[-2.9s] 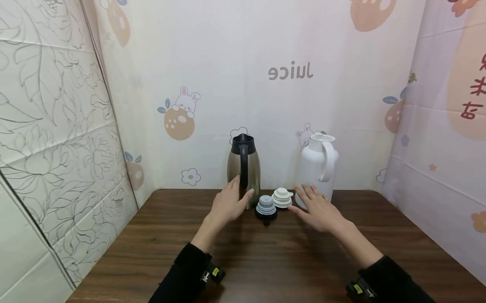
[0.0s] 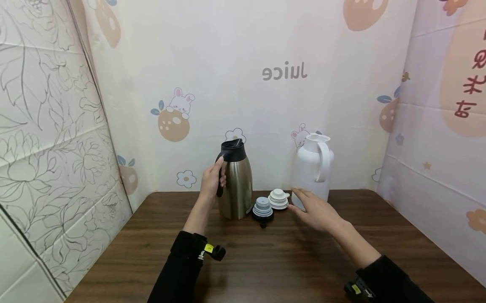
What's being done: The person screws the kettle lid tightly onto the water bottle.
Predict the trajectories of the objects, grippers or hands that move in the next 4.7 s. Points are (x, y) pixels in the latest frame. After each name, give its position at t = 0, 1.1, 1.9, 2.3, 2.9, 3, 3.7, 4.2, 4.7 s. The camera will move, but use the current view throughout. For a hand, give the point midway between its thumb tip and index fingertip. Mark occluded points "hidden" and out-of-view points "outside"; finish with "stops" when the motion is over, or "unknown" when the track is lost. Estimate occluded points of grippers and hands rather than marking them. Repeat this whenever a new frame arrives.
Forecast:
steel thermos jug with black handle: (235, 179) (232, 190) (233, 198) (235, 202) (238, 209) stops
left hand: (229, 167) (219, 176) (210, 181) (208, 183) (208, 188) stops
right hand: (299, 198) (297, 201) (297, 202) (298, 202) (297, 203) (297, 202) (292, 202) (279, 196) (270, 199)

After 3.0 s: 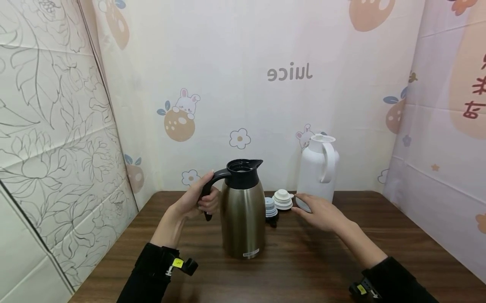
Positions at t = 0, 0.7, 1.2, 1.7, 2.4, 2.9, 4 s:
black and grey screw lid: (270, 210) (270, 210) (270, 210) (270, 210) (270, 208) (271, 209) (281, 228)
right hand: (302, 203) (296, 202) (283, 196) (275, 199) (270, 202) (270, 206) (283, 223)

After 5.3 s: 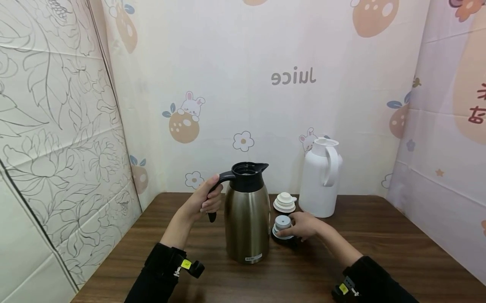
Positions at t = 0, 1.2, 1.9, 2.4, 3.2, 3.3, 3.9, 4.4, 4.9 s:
black and grey screw lid: (284, 229) (289, 207) (292, 202) (293, 195) (298, 191) (301, 191) (303, 194) (305, 189) (306, 170)
right hand: (291, 231) (294, 207) (294, 203) (301, 189) (310, 180) (311, 180) (309, 180) (309, 177) (312, 157)

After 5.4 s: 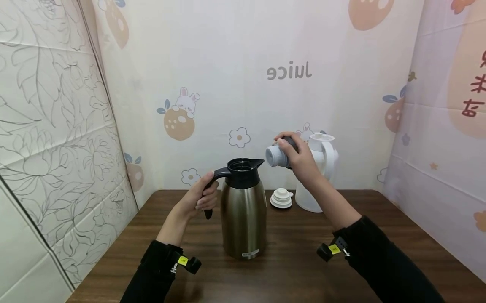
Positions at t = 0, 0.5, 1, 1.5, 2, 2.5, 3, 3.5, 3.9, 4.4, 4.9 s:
black and grey screw lid: (280, 154) (264, 146) (249, 151) (241, 156) (239, 159) stops
right hand: (285, 140) (265, 136) (249, 139) (238, 150) (234, 160) (233, 165) stops

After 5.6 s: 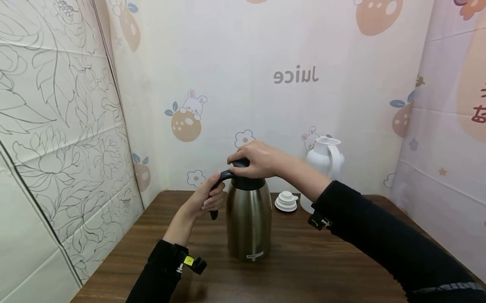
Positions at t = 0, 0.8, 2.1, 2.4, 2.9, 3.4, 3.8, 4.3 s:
right hand: (237, 168) (245, 168) (246, 163) (244, 164) (237, 154) (238, 165) (238, 166) (242, 166)

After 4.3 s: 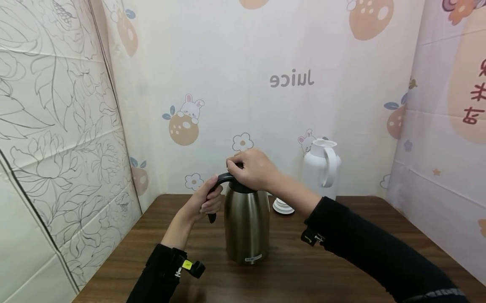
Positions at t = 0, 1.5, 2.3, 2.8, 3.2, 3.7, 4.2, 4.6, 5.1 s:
right hand: (239, 169) (234, 170) (232, 171) (235, 171) (236, 171) (231, 161) (233, 168) stops

